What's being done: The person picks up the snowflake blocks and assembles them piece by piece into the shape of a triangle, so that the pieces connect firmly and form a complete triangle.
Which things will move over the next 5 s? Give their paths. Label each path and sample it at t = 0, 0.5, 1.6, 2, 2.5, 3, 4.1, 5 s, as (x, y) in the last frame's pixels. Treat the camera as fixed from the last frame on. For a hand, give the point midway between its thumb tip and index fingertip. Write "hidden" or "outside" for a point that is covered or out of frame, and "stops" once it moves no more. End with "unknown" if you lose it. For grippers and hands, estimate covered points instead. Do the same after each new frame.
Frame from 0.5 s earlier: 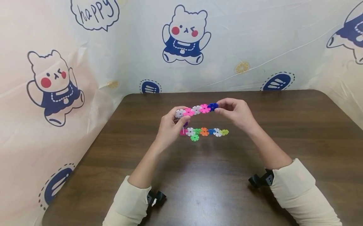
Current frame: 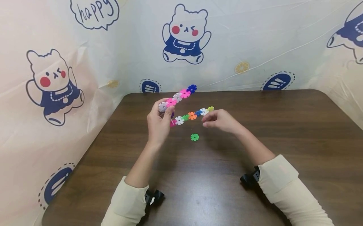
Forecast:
multicolored snowflake block chain: (183, 109) (181, 107) (185, 110) (194, 116) (196, 117) (197, 122) (194, 118) (194, 107)
green snowflake block: (195, 137) (194, 137) (204, 123) (220, 102) (220, 102) (220, 109) (215, 101) (191, 71)
left hand: (166, 103) (165, 102) (171, 104) (180, 109) (182, 111) (182, 115) (177, 110) (164, 99)
right hand: (198, 124) (191, 134) (201, 122) (217, 101) (218, 102) (217, 109) (222, 105) (208, 107)

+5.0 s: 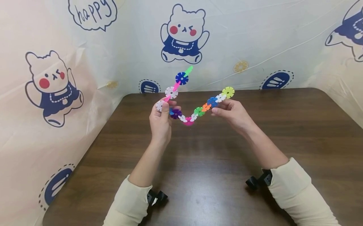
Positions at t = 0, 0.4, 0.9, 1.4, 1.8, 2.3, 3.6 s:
multicolored snowflake block chain: (192, 107) (196, 107) (203, 115) (200, 122) (202, 123) (204, 131) (205, 133)
green snowflake block: (188, 71) (195, 75) (196, 90) (197, 97) (196, 100) (204, 109) (208, 111)
left hand: (162, 99) (169, 102) (183, 108) (188, 109) (190, 108) (197, 117) (199, 119)

